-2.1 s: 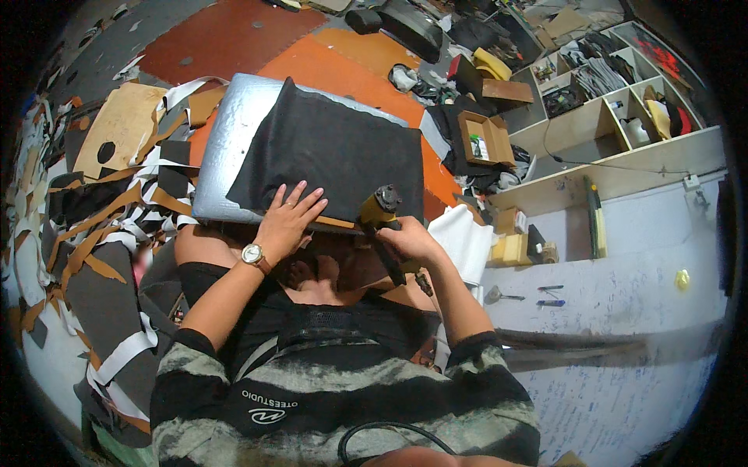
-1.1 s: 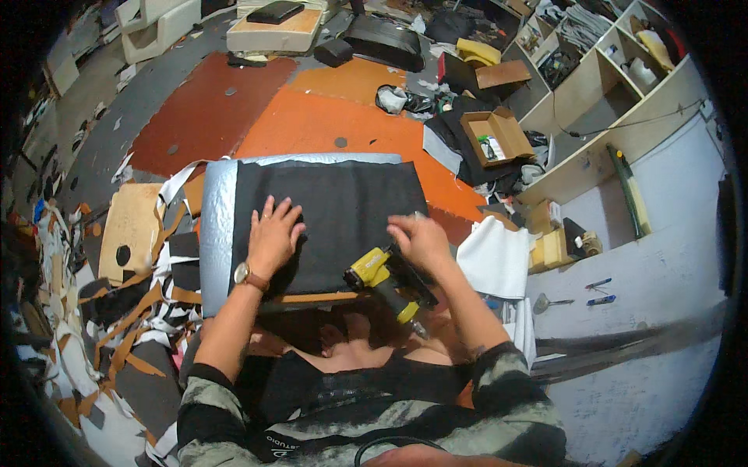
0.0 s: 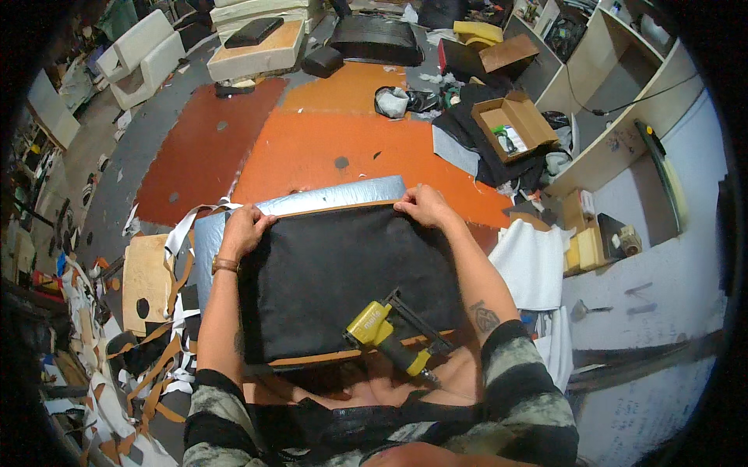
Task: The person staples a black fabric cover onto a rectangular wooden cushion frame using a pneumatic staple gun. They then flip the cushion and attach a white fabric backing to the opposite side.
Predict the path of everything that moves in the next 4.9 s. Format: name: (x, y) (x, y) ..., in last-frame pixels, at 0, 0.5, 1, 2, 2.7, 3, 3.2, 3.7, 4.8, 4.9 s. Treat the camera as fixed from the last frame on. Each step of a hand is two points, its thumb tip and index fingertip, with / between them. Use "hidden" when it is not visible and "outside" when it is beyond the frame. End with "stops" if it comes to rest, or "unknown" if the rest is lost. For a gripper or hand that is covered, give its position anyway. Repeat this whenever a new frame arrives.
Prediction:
cushion panel with black fabric cover: (348, 284) (348, 285) (344, 283) (335, 273) (335, 277) (346, 277) (347, 278) (345, 275) (347, 276) (342, 275)
yellow and black pneumatic staple gun: (393, 334) (393, 334) (393, 334) (424, 243) (377, 191) (382, 190) (373, 193) (342, 196) (487, 304) (461, 323)
left hand: (272, 220)/(260, 224) (275, 220)/(263, 223) (316, 226)/(321, 205) (387, 232)/(374, 204) (367, 232)/(356, 213) (295, 212)/(277, 216) (288, 212)/(273, 219) (291, 210)/(275, 219) (414, 291)/(409, 278) (457, 330)/(457, 305)
right hand: (395, 210)/(403, 210) (393, 206)/(400, 207) (389, 204)/(397, 200) (444, 266)/(434, 242) (388, 213)/(404, 203) (394, 212)/(410, 201) (390, 214)/(409, 205) (370, 211)/(391, 203) (485, 309)/(487, 294) (479, 290)/(480, 282)

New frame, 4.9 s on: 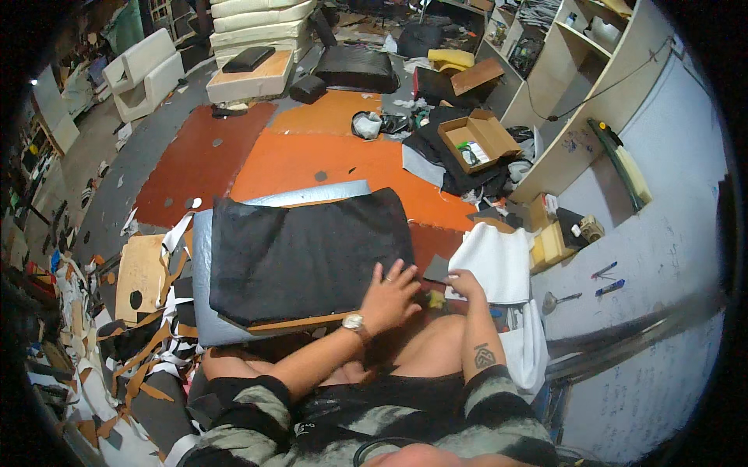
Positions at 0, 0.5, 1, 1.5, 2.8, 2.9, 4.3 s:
cushion panel with black fabric cover: (313, 257) (292, 262) (280, 265) (284, 275) (280, 261) (281, 262) (277, 256)
left hand: (417, 307)/(415, 285) (322, 364)/(312, 359) (259, 342)/(262, 344) (247, 349)/(248, 357) (225, 309)/(228, 314) (229, 316)/(231, 322) (304, 327)/(314, 305)
right hand: (443, 284)/(445, 278) (433, 260)/(438, 252) (349, 294)/(352, 300) (345, 323)/(355, 334) (345, 285)/(345, 285) (349, 293)/(349, 293) (436, 331)/(445, 323)

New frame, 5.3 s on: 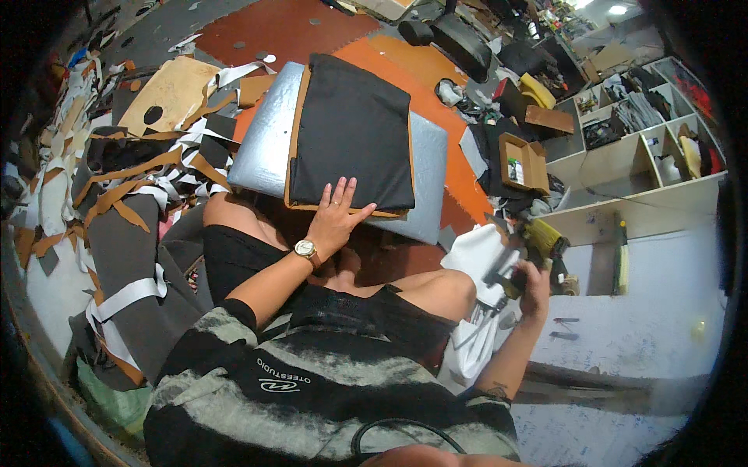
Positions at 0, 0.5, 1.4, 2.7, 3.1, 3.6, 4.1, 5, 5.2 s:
yellow and black pneumatic staple gun: (532, 251) (382, 210) (390, 190) (389, 187) (389, 186) (391, 189) (383, 197) (340, 196) (327, 194)
left hand: (349, 215)/(374, 204) (355, 221)/(352, 214) (305, 174)/(285, 170) (296, 190)/(278, 200) (294, 194)/(277, 203) (297, 197)/(276, 207) (297, 195)/(287, 184) (301, 198)/(293, 185) (301, 199)/(294, 184)
right hand: (518, 256)/(519, 253) (384, 226)/(390, 223) (375, 205)/(380, 201) (373, 205)/(380, 199) (373, 205)/(382, 200) (376, 207)/(383, 201) (377, 213)/(381, 210) (351, 217)/(360, 210) (341, 216)/(352, 209)

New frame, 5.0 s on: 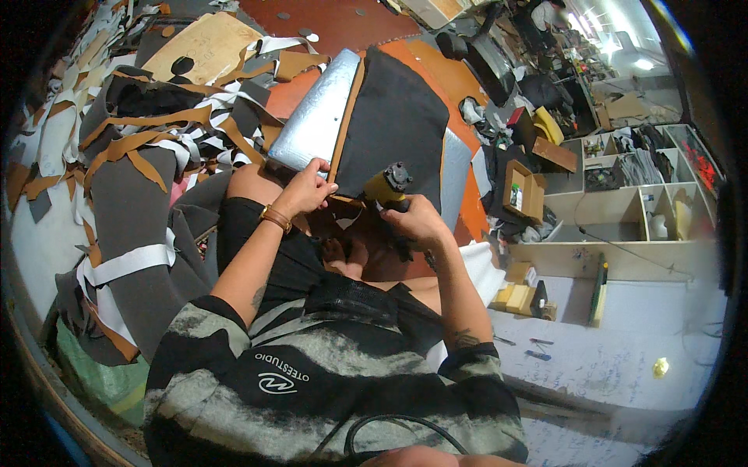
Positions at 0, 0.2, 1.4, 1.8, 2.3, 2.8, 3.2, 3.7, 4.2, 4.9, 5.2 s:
cushion panel with black fabric cover: (389, 131) (389, 130) (395, 128) (392, 129) (392, 122) (389, 136) (392, 140) (378, 135) stops
yellow and black pneumatic staple gun: (389, 196) (381, 192) (381, 179) (365, 172) (370, 150) (433, 191) (454, 238) (425, 211) (399, 178) (403, 177) (413, 186)
left hand: (335, 187)/(327, 172) (335, 187)/(328, 171) (338, 186)/(328, 171) (341, 183)/(327, 170) (338, 185)/(326, 168) (289, 154)/(281, 164) (355, 195)/(352, 210) (335, 171)/(341, 148) (330, 211)/(342, 187) (322, 215)/(344, 197) (322, 212)/(342, 204)
right hand: (386, 216)/(391, 210) (379, 213)/(385, 208) (375, 199)/(380, 199) (363, 193)/(374, 193) (364, 168)/(378, 175) (422, 193)/(424, 198) (447, 239)/(445, 243) (417, 213)/(413, 220) (389, 187)/(391, 187) (390, 187)/(394, 188) (408, 205)/(409, 204)

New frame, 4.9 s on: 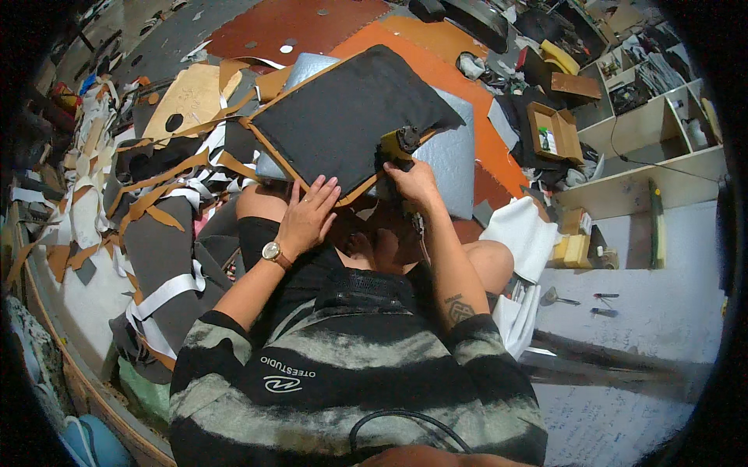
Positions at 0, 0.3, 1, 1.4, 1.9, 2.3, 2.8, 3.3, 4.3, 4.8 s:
cushion panel with black fabric cover: (351, 121) (348, 124) (341, 123) (338, 125) (333, 125) (335, 121) (341, 118) (344, 119) (323, 130) (319, 139)
yellow and black pneumatic staple gun: (399, 152) (406, 157) (378, 179) (368, 184) (347, 181) (336, 174) (317, 155) (441, 162) (462, 156) (462, 156)
left hand: (326, 213)/(341, 190) (325, 210)/(341, 197) (329, 210)/(339, 198) (332, 208)/(329, 187) (331, 205)/(299, 173) (330, 198)/(277, 167) (325, 200)/(279, 168) (303, 192)/(312, 183) (261, 172)/(253, 179) (252, 195)/(256, 206)
right hand: (385, 166)/(393, 166) (403, 179)/(410, 177) (380, 198)/(394, 191) (369, 207)/(384, 200) (353, 199)/(367, 190) (342, 193)/(358, 186) (320, 176)/(340, 168) (431, 170)/(438, 175) (386, 190)/(401, 181) (379, 202)/(382, 212)

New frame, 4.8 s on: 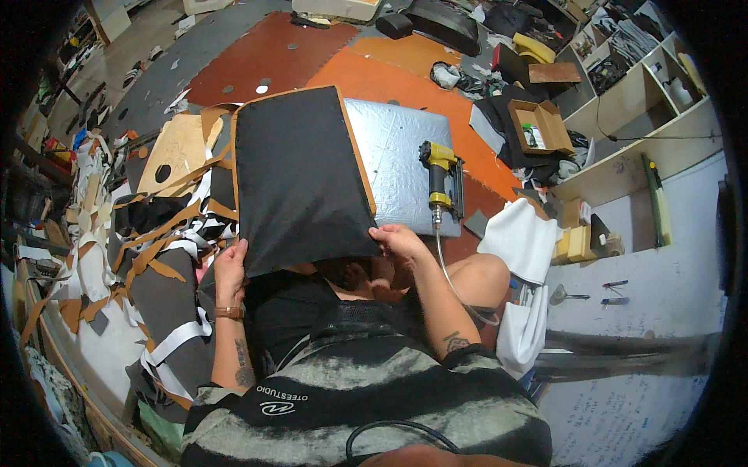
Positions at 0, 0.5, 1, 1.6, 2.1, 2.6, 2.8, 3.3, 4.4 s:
left hand: (246, 239)/(252, 248) (244, 235)/(251, 241) (241, 233)/(250, 238) (245, 236)/(250, 243) (246, 240)/(250, 254) (246, 240)/(233, 244) (350, 231)/(344, 195) (262, 212)/(251, 210) (247, 233)/(250, 242)
right hand: (370, 232)/(374, 241) (360, 223)/(375, 226) (362, 220)/(371, 228) (373, 223)/(382, 223) (371, 226)/(375, 239) (372, 230)/(376, 240) (374, 233)/(377, 243) (367, 210)/(375, 207) (371, 214)/(373, 215)

